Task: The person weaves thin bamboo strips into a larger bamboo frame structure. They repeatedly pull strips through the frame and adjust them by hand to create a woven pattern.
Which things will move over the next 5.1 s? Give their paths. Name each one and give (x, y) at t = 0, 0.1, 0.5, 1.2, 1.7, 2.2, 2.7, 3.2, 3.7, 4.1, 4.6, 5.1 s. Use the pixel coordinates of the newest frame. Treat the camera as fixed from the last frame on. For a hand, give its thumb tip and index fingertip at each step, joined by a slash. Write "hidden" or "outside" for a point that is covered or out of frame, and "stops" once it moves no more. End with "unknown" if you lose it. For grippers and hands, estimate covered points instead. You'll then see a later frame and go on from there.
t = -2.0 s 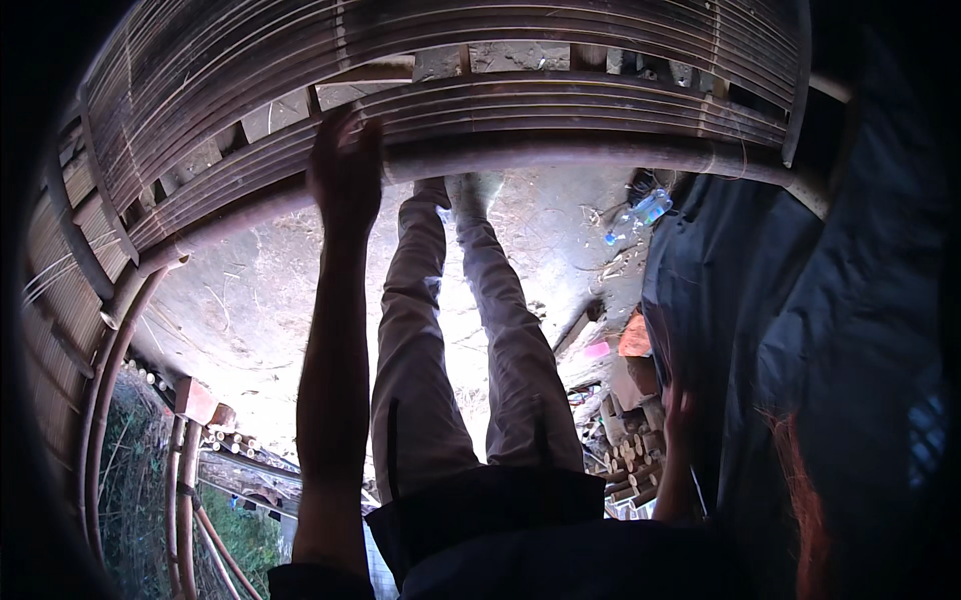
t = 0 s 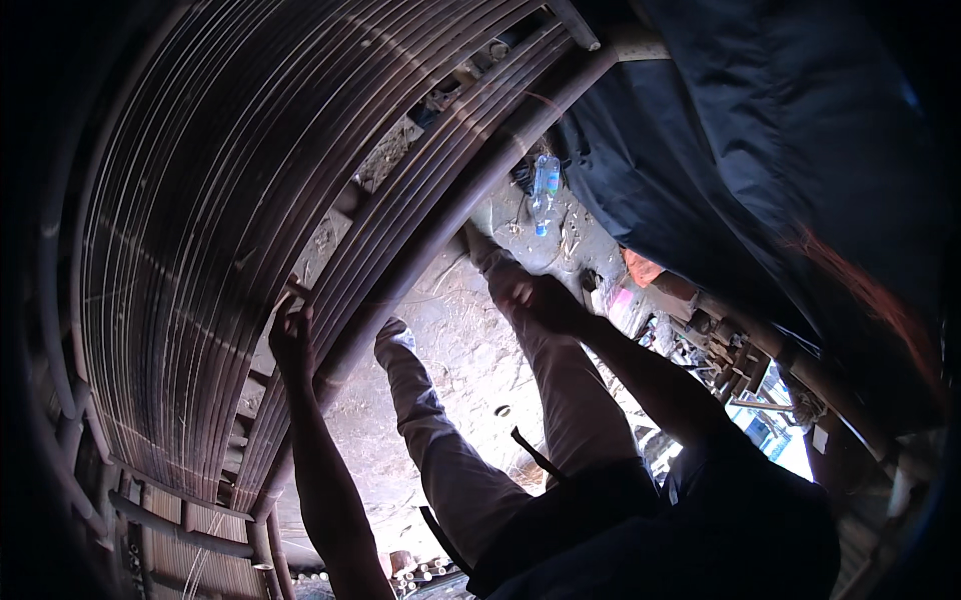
thin orange string: (544, 102) (537, 107) hidden hidden hidden hidden hidden hidden hidden hidden (609, 6) (575, 82)
small flat bamboo needle: (282, 300) (292, 290) hidden hidden hidden hidden (449, 75) (628, 183) hidden hidden hidden hidden
long thin bamboo slat: (365, 217) (365, 217) (306, 260) (329, 259) (317, 272) (324, 272) (317, 274) (322, 263) (327, 251) (317, 244) (331, 262) (334, 262)
left hand: (303, 313)/(290, 303) (311, 294)/(291, 289) (421, 126)/(407, 139) (442, 121)/(427, 130) (457, 95)/(434, 110) (456, 111)/(432, 112) (426, 91)/(404, 100) (456, 149)/(421, 131) (456, 101)/(429, 89) (455, 94)/(434, 88) (455, 104)/(443, 112) (456, 104)/(445, 106)
right hand: (510, 290)/(496, 275) (558, 180)/(524, 190) (609, 151)/(602, 151) (738, 325)/(739, 326) (547, 85)/(550, 80) (435, 81)/(436, 100) (482, 87)/(487, 74) (591, 199)/(578, 185) (725, 371)/(725, 354) (500, 120)/(508, 113) outside (636, 81)/(637, 90)

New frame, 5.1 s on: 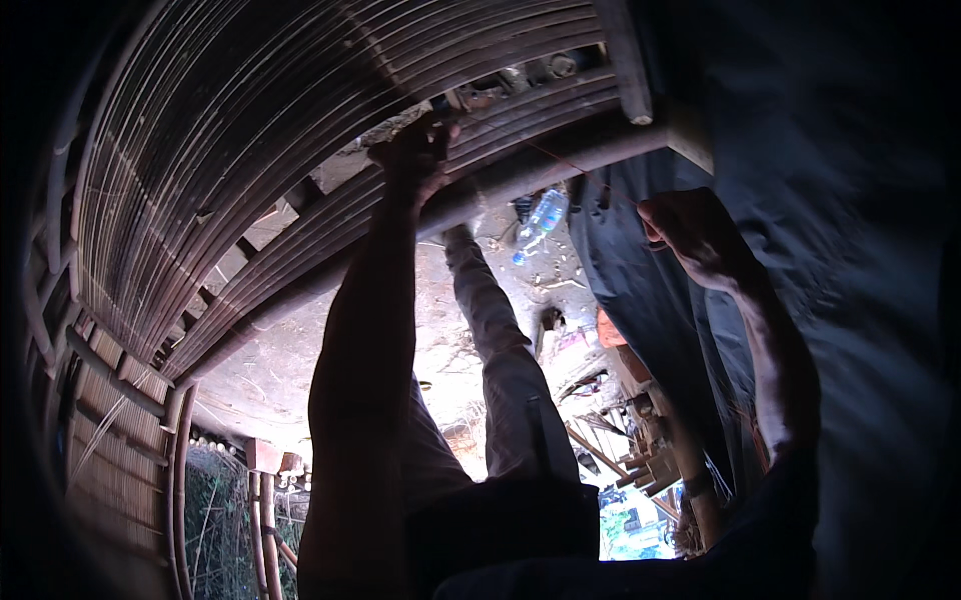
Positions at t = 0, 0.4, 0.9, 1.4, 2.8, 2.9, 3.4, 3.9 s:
thin orange string: (578, 168) hidden hidden hidden (510, 149) (541, 133) (560, 123) (576, 117)
long thin bamboo slat: (323, 201) (306, 220) (298, 211) (290, 216) (313, 192) stops
left hand: (454, 127)/(447, 120) (434, 128)/(421, 118) (335, 164)/(351, 177) (391, 136)/(379, 141) (408, 109)/(416, 106) (391, 124)/(396, 112) (450, 136)/(421, 114) (454, 97)/(434, 96)
right hand: (650, 204)/(651, 210) (632, 264)/(620, 253) (639, 364)/(636, 357) (640, 339)/(652, 325) (523, 139)/(535, 129) (578, 145)/(584, 145) (599, 88)/(602, 92) (439, 78)/(439, 95)

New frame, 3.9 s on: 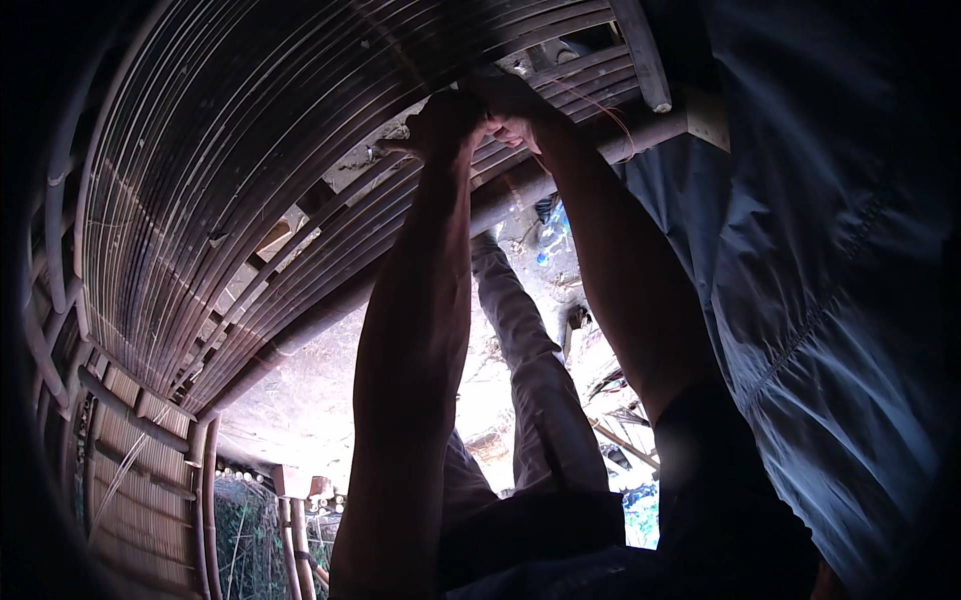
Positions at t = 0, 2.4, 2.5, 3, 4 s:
thin orange string: (604, 112) hidden hidden (591, 144) hidden
long thin bamboo slat: (333, 204) (355, 197) (353, 196) (336, 214) (353, 255)
left hand: (474, 99)/(452, 100) (475, 113)/(445, 85) (469, 111)/(448, 85) (466, 120)/(452, 123) (518, 430)/(513, 390)
right hand: (463, 79)/(463, 97) (653, 381)/(675, 366) (617, 298)/(644, 271) (694, 84)/(658, 83) (567, 491)/(566, 475)

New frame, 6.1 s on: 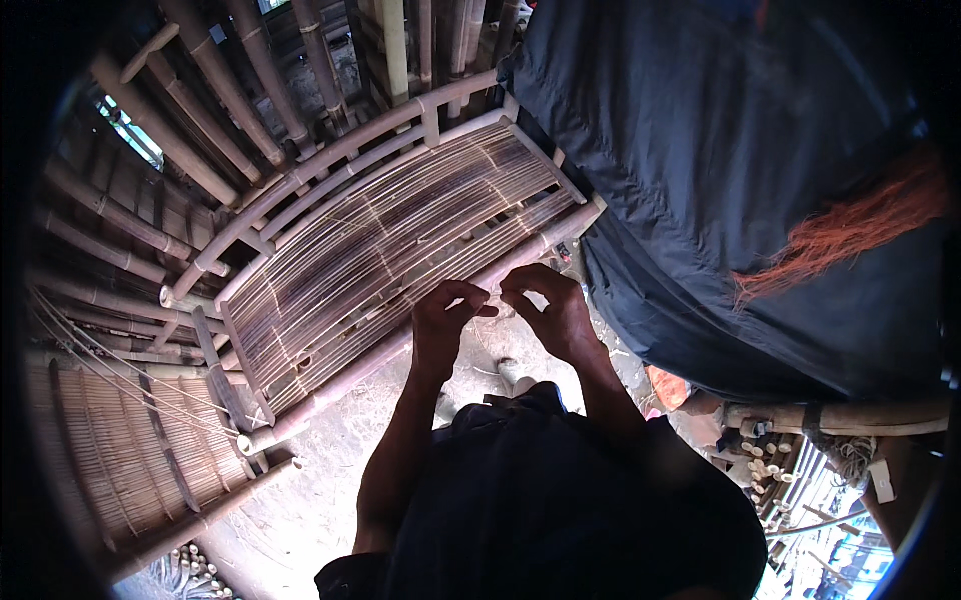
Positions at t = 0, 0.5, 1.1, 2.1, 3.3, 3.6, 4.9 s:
thin orange string: (494, 297) (526, 265) (532, 253) (514, 274) (536, 303) (569, 288) hidden
left hand: (478, 295)/(480, 293) (514, 283)/(512, 268) (516, 251)/(510, 234) (505, 275)/(491, 257) (520, 330)/(513, 334) (401, 347)/(408, 360) (409, 355)/(406, 359)
right hand: (511, 295)/(512, 285) (542, 264)/(548, 251) (536, 262)/(547, 255) (520, 277)/(522, 270) (549, 299)/(552, 288) (658, 261)/(657, 257) (702, 474)/(706, 475)

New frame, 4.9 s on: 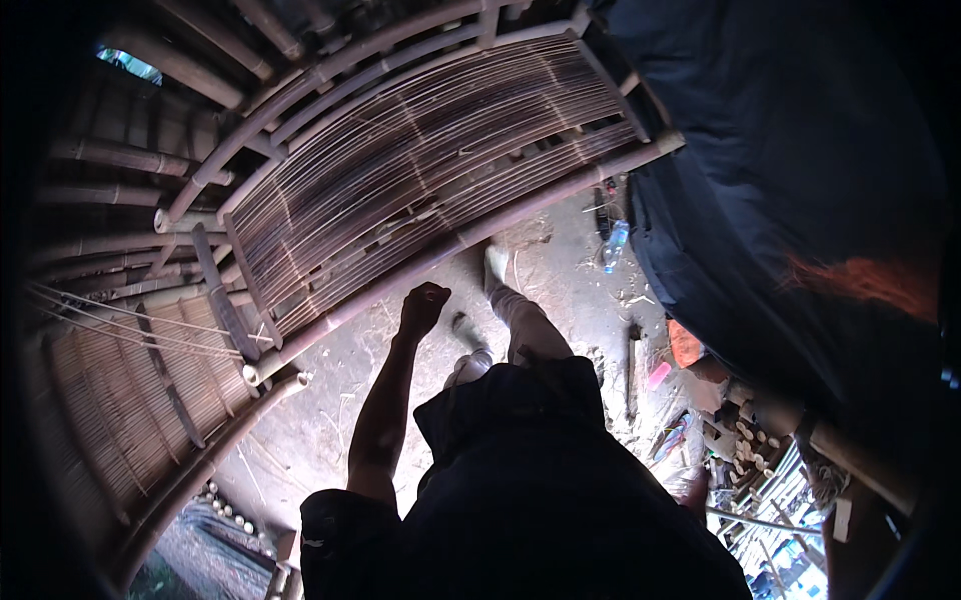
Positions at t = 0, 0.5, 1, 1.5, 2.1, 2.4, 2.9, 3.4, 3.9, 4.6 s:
thin orange string: hidden hidden hidden (647, 223) (545, 173) (542, 168) hidden hidden hidden (521, 187)
long thin bamboo slat: hidden (407, 210) (407, 210) (407, 210) (431, 203) (434, 212) (442, 177) (442, 177) (439, 197) (440, 191)
left hand: (443, 293)/(438, 295) (377, 278)/(359, 266) (393, 252)/(378, 254) (461, 205)/(452, 194) (473, 199)/(468, 197) (479, 195)/(480, 203) (455, 210)/(447, 196) (461, 201)/(452, 197) (475, 198)/(470, 205) (475, 194)/(480, 200)
right hand: (706, 454)/(708, 455) (511, 228)/(519, 215) (514, 221)/(515, 220) (751, 211)/(754, 197) (470, 198)/(480, 198) (473, 183)/(477, 200) (492, 177)/(479, 180) (688, 346)/(687, 352) (534, 237)/(550, 216) (551, 190)/(555, 189)

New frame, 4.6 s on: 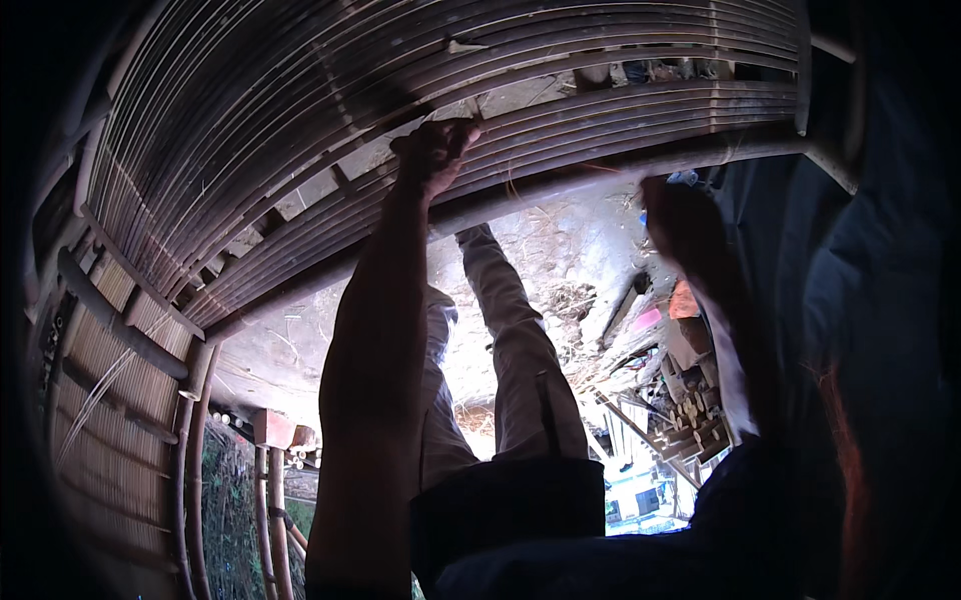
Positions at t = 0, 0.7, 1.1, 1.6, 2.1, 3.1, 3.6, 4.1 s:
thin orange string: (586, 168) (597, 164) (597, 164) (603, 157) (491, 150) (585, 155) (568, 167) hidden
long thin bamboo slat: (390, 123) (320, 166) (320, 166) (320, 166) (340, 152) (327, 153) (331, 147) (323, 155)
left hand: (472, 125)/(482, 128) (458, 141)/(441, 121) (332, 201)/(326, 195) (346, 198)/(341, 195) (354, 172)/(359, 156) (304, 216)/(289, 197) (353, 180)/(355, 170) (352, 181)/(357, 177)
right hand: (644, 197)/(649, 189) (752, 241)/(751, 228) (441, 242)/(395, 240) (761, 313)/(781, 316) (345, 197)/(349, 191) (603, 382)/(611, 372) (512, 315)/(525, 291) (457, 232)/(448, 201)

